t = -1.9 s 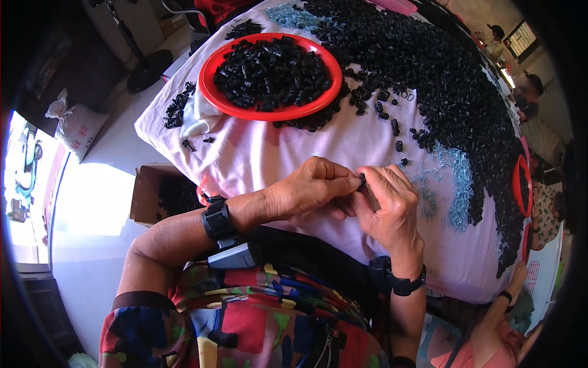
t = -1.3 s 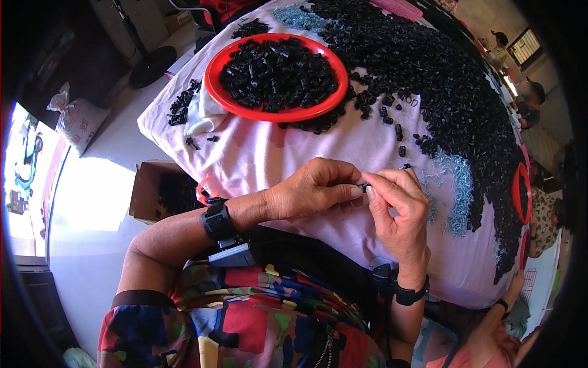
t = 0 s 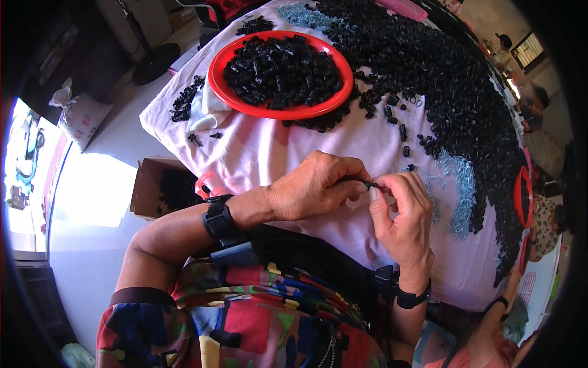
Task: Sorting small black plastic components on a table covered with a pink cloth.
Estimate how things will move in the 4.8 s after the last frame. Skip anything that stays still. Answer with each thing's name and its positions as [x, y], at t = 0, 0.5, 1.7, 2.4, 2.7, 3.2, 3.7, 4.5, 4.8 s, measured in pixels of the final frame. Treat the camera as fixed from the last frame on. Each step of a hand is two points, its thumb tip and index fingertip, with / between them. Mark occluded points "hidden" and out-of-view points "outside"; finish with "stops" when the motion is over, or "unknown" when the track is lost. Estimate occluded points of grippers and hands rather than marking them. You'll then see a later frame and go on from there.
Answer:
black plastic cylindrical housing: [366, 183] [363, 195] [351, 160] [360, 184] [362, 187] [363, 183] [361, 174] [364, 182] [364, 185]
small black plastic cap: hidden hidden [381, 183] [366, 184] [370, 184] [378, 185] hidden hidden hidden
left hand: [359, 188]/[362, 183] [358, 204]/[360, 194] [350, 159]/[353, 169] [357, 184]/[364, 188] [358, 187]/[366, 192] [356, 182]/[369, 187] [356, 173]/[366, 176] [361, 185]/[365, 184] [362, 188]/[363, 185]
right hand: [377, 190]/[381, 182] [366, 202]/[377, 206] [385, 189]/[393, 193] [373, 190]/[374, 181] [375, 190]/[369, 176] [386, 190]/[382, 174] [382, 183]/[382, 173] [377, 187]/[374, 172] [376, 190]/[373, 175]

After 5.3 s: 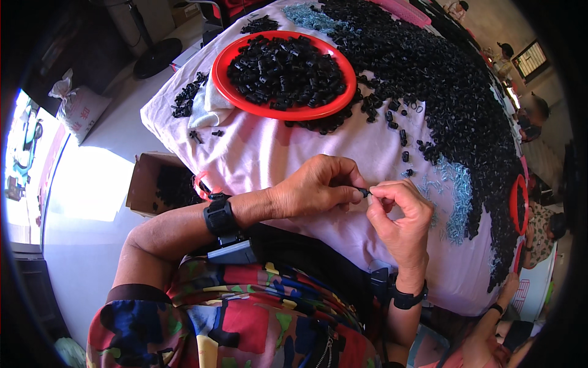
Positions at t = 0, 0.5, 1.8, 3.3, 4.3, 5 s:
left hand: [360, 198]/[360, 193] [363, 197]/[362, 194] [364, 189]/[366, 193] [366, 187]/[367, 194] [364, 190]/[368, 194] [362, 190]/[367, 188]

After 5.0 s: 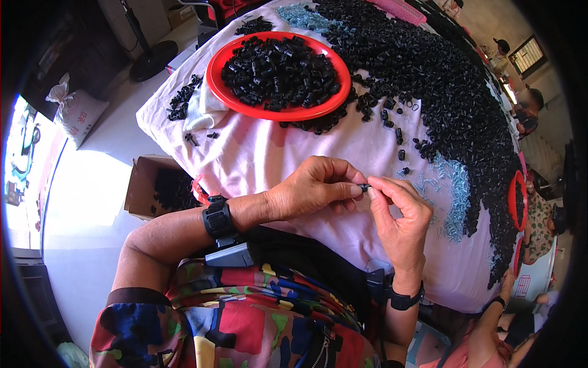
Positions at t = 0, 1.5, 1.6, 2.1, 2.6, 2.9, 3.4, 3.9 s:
left hand: [358, 190]/[363, 187] [357, 186]/[356, 185] [359, 187]/[358, 186] [366, 186]/[365, 191] [365, 188]/[370, 201] [362, 194]/[366, 205] [364, 187]/[365, 204] [364, 179]/[371, 195]
right hand: [374, 191]/[374, 178] [363, 198]/[366, 180] [361, 198]/[367, 178] [358, 197]/[368, 166] [363, 197]/[372, 170] [360, 202]/[365, 177] [358, 198]/[363, 177] [362, 193]/[371, 163]

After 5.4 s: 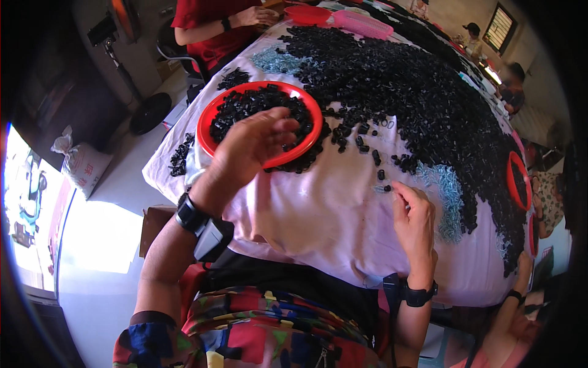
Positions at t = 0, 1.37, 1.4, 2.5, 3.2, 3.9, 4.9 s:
left hand: [274, 112]/[286, 116] [353, 163]/[351, 155] [352, 167]/[350, 157] [347, 191]/[358, 192] [340, 205]/[354, 205] [340, 209]/[356, 205] [336, 199]/[346, 197]
right hand: [396, 196]/[395, 188] [378, 200]/[377, 196] [378, 200]/[377, 196] [365, 207]/[365, 199] [360, 213]/[352, 199] [361, 213]/[356, 200] [367, 169]/[364, 160]

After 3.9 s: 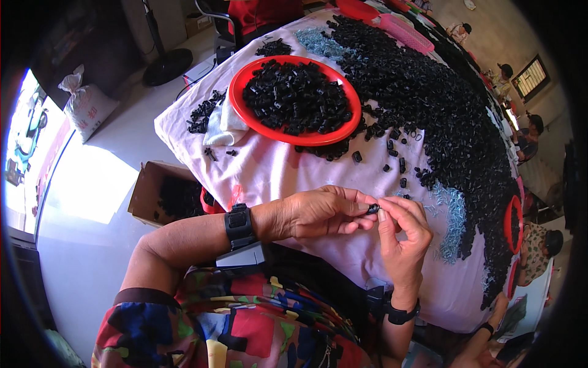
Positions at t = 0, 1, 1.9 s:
black plastic cylindrical housing: [372, 209] [367, 196] [367, 203]
small black plastic cap: [386, 168] [387, 169] [378, 199]
left hand: [362, 206]/[376, 205] [359, 195]/[368, 195] [361, 199]/[372, 201]
right hand: [383, 215]/[382, 201] [389, 173]/[388, 163] [384, 203]/[381, 192]

